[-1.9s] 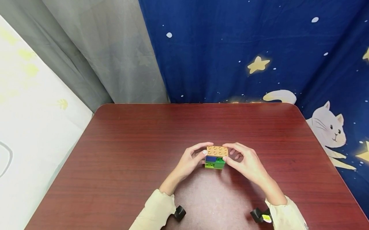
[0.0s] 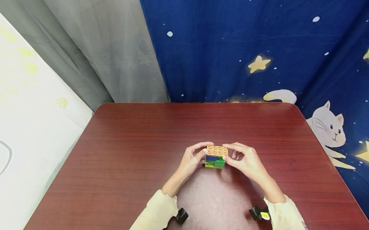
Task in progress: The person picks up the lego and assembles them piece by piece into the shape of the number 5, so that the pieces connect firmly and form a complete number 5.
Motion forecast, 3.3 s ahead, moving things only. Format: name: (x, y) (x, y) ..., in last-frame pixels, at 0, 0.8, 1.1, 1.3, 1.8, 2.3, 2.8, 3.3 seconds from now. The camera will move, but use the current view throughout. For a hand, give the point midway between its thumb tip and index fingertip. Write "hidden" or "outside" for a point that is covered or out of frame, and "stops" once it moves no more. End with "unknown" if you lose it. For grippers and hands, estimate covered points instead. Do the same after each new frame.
left hand: (208, 148) (207, 148) (201, 143) (194, 143) (196, 157) unknown
right hand: (221, 154) (220, 153) (221, 152) (226, 152) (230, 164) (226, 164) (223, 157) (221, 153)

